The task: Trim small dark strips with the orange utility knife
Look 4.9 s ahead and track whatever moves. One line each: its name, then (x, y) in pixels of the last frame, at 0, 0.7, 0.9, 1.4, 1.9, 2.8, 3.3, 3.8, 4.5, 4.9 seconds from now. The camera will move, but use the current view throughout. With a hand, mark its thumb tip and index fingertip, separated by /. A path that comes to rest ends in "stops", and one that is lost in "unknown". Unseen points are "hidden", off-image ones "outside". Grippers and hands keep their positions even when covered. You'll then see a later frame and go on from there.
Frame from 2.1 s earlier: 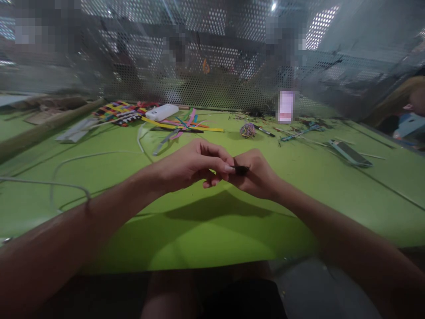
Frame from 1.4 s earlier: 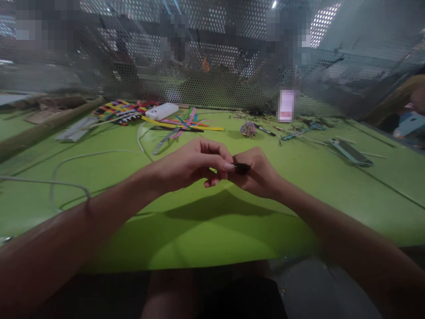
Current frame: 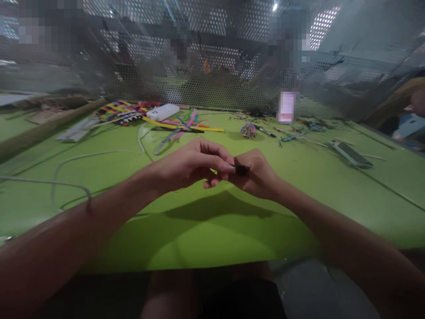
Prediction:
orange utility knife: (242, 170) (263, 162) (257, 162) (257, 195) (258, 197) stops
small thin dark strip: (234, 164) (235, 146) hidden hidden hidden hidden hidden hidden hidden hidden
left hand: (237, 173)/(232, 169) (231, 152)/(231, 156) (225, 150)/(230, 152) (240, 157)/(240, 168) (238, 155)/(248, 159) (240, 157)/(248, 162) (239, 156)/(247, 162) (238, 156)/(247, 161) stops
right hand: (227, 172)/(238, 182) (246, 128)/(246, 142) (248, 121)/(249, 139) (242, 152)/(246, 170) (246, 150)/(257, 171) (241, 152)/(250, 171) (241, 151)/(250, 171) stops

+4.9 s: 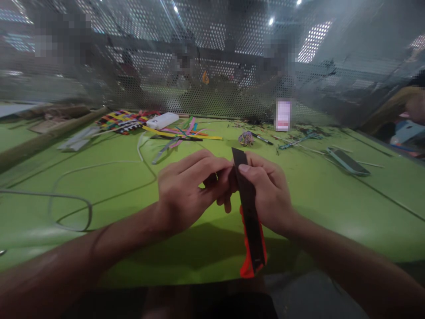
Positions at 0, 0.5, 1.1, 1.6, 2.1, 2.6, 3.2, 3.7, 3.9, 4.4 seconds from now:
orange utility knife: (250, 213) (249, 213) (249, 213) (249, 213) (247, 215) (254, 175) (252, 160) (242, 162) (243, 165) (262, 158)
small thin dark strip: hidden hidden hidden hidden hidden (230, 157) (230, 159) (229, 164) (230, 163) (212, 171)
left hand: (230, 168)/(239, 174) (232, 168)/(238, 177) (230, 168)/(236, 176) (229, 168)/(237, 175) (229, 170)/(233, 176) (231, 156)/(228, 161) (232, 162)/(228, 165) (231, 168)/(229, 170) (231, 165)/(229, 174) (229, 154)/(230, 156)
right hand: (235, 164)/(241, 182) (237, 164)/(241, 182) (236, 165)/(242, 183) (236, 163)/(241, 181) (234, 164)/(239, 184) (234, 151)/(236, 154) (233, 160)/(236, 170) (232, 165)/(237, 172) (234, 165)/(239, 170) (239, 144)/(242, 149)

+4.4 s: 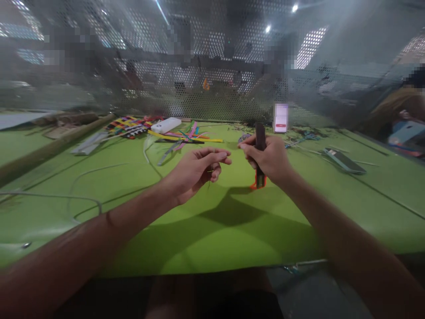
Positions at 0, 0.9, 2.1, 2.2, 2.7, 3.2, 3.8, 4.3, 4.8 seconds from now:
orange utility knife: (260, 158) (256, 169) (242, 164) (243, 161) (253, 160) (255, 157) (250, 157) (233, 168) (242, 152)
small thin dark strip: (214, 170) (217, 166) (230, 161) (230, 160) (215, 168) (214, 170) (212, 168) (211, 162) (223, 163)
left hand: (229, 154)/(230, 156) (231, 158)/(227, 152) (234, 165)/(231, 167) (236, 165)/(234, 165) (229, 155)/(225, 159) (228, 161)/(228, 158) (222, 151)/(224, 166) (204, 135)/(209, 152) (225, 168)/(222, 173)
right hand: (238, 145)/(241, 150) (235, 144)/(244, 159) (232, 165)/(234, 172) (233, 163)/(237, 170) (235, 150)/(233, 156) (232, 150)/(239, 150) (230, 157)/(229, 156) (224, 173)/(219, 168) (235, 155)/(232, 156)

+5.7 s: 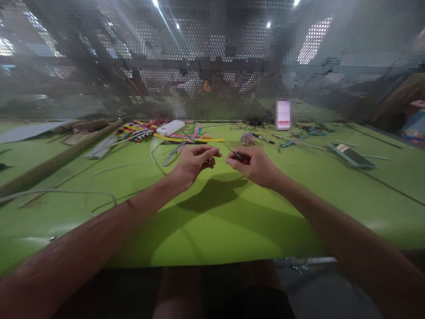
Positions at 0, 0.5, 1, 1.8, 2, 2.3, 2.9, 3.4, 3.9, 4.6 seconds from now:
orange utility knife: (242, 158) (240, 157) (243, 159) (244, 172) (244, 175) (243, 172) (243, 172) (243, 173) stops
left hand: (222, 149)/(218, 153) (231, 159)/(225, 160) (229, 153)/(226, 158) (234, 162)/(225, 162) (237, 166)/(227, 165) (242, 168)/(230, 166) stops
right hand: (228, 161)/(234, 167) (225, 161)/(234, 167) (233, 163)/(248, 166) (237, 170)/(245, 176) (238, 172)/(244, 178) (237, 170)/(247, 178) (234, 167)/(249, 179) (234, 168)/(246, 179) (238, 171)/(244, 180) (239, 171)/(248, 179)

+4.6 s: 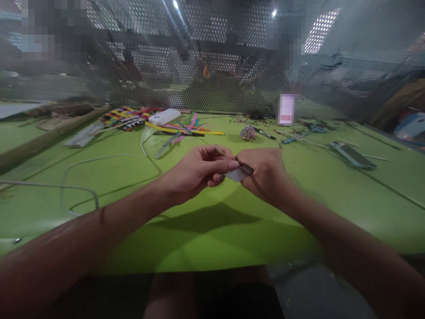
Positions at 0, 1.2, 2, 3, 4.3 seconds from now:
orange utility knife: (242, 172) (261, 153) (262, 144) (249, 153) (254, 156)
small thin dark strip: (225, 156) (234, 152) (235, 155) (229, 149) (232, 143)
left hand: (248, 167)/(233, 162) (241, 152)/(226, 152) (232, 146)/(227, 149) (235, 151)/(225, 146) (233, 146)/(220, 142)
right hand: (239, 168)/(250, 177) (234, 152)/(237, 155) (244, 155)/(246, 161) (233, 154)/(237, 165) (236, 142)/(235, 149)

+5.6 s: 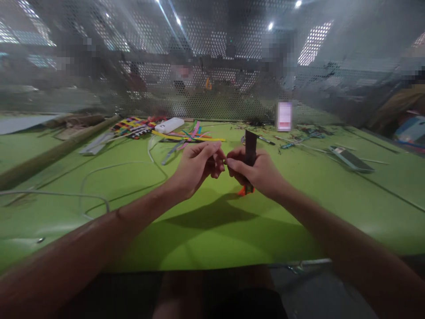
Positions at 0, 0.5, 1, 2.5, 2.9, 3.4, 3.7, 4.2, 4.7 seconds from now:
orange utility knife: (250, 162) (253, 151) (256, 159) (241, 162) stops
small thin dark strip: (224, 161) (230, 159) (232, 161) (235, 162) stops
left hand: (227, 143)/(223, 159) (228, 158)/(227, 156) (235, 162)/(232, 164) (245, 169)/(233, 170) (245, 168)/(232, 169) (243, 171)/(229, 169) (244, 171)/(231, 168) stops
right hand: (225, 162)/(228, 166) (232, 157)/(235, 161) (231, 149)/(242, 148) (242, 161)/(238, 161) (240, 161)/(235, 161) (239, 162)/(233, 165) (240, 162)/(234, 168) stops

